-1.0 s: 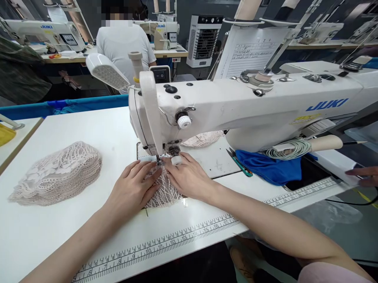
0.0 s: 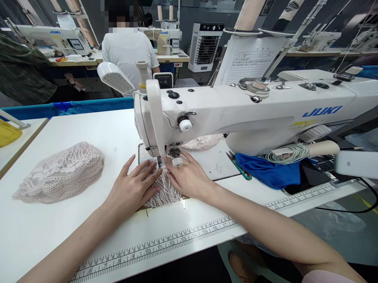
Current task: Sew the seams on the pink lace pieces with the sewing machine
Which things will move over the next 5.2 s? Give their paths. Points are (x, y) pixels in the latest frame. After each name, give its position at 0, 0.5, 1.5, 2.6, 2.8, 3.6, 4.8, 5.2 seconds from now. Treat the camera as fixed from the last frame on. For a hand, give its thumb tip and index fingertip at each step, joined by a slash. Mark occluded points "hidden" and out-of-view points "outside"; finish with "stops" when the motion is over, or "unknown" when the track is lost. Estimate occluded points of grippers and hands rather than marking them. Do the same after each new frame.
pink lace piece: (163, 187) (163, 185) (160, 167) (163, 180) (163, 181) (161, 174) (158, 165) (158, 163)
left hand: (159, 185)/(164, 169) (161, 197)/(164, 181) (161, 173)/(162, 166) (155, 191)/(164, 178) (155, 190)/(163, 177) (154, 188)/(165, 178) (155, 186)/(164, 174) (156, 190)/(163, 178)
right hand: (169, 173)/(166, 166) (170, 175)/(166, 174) (169, 162)/(168, 162) (174, 182)/(167, 187) (174, 181)/(166, 186) (172, 176)/(165, 180) (171, 171)/(165, 173) (174, 175)/(164, 178)

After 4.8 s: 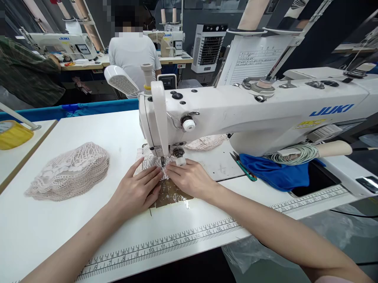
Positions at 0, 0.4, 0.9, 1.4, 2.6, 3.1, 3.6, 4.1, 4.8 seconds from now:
pink lace piece: (161, 165) (161, 163) (157, 158) (153, 152) (162, 218) (178, 200) (175, 211) (165, 217) (165, 220)
left hand: (158, 185)/(167, 174) (159, 189)/(166, 178) (158, 184)/(165, 172) (158, 177)/(163, 164) (148, 183)/(143, 187) unknown
right hand: (174, 171)/(168, 173) (177, 175)/(167, 177) (174, 171)/(166, 172) (174, 171)/(166, 169) (160, 199)/(166, 196) (172, 181)/(168, 181) (167, 184)/(168, 185) (163, 194)/(155, 184) (162, 191)/(156, 189)

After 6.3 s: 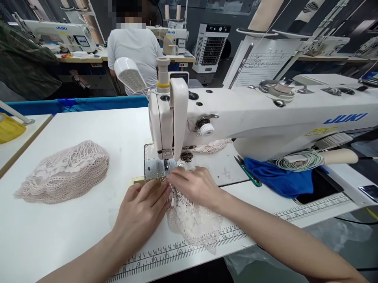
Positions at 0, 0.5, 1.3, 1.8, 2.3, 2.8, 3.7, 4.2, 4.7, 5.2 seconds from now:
pink lace piece: (190, 214) (188, 201) (186, 197) (186, 195) (179, 185) (176, 171) (179, 173) (181, 169) (186, 166) (186, 167)
left hand: (167, 197)/(172, 189) (168, 191)/(171, 179) (168, 190)/(171, 177) (167, 189)/(172, 176) (165, 188)/(172, 177) (167, 169)/(168, 177) (167, 191)/(172, 181) (171, 195)/(172, 180) (169, 186)/(170, 173) (170, 190)/(172, 181)
right hand: (173, 177)/(169, 180) (172, 178)/(169, 170) (174, 176)/(171, 172) (175, 174)/(171, 170) (172, 191)/(172, 180) (180, 167)/(176, 172) (180, 183)/(174, 186) (179, 182)/(173, 187) (178, 176)/(172, 178) (177, 180)/(174, 185)

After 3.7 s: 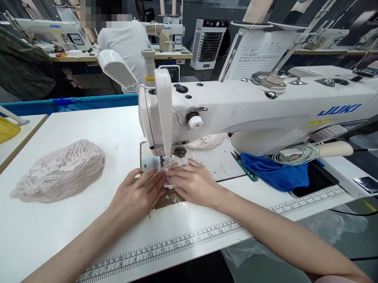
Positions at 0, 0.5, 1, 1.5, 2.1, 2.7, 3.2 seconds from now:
pink lace piece: (175, 169) (177, 166) (182, 163) (181, 163) (180, 162) (182, 158) (181, 155)
left hand: (163, 187)/(168, 177) (167, 191)/(168, 176) (164, 183)/(166, 169) (165, 186)/(167, 178) (164, 184)/(166, 176) (160, 179)/(166, 171) (162, 177)/(166, 169)
right hand: (175, 180)/(169, 183) (175, 178)/(169, 183) (174, 173)/(168, 175) (173, 177)/(170, 181) (172, 176)/(166, 177) (171, 173)/(165, 172) (172, 170)/(166, 169)

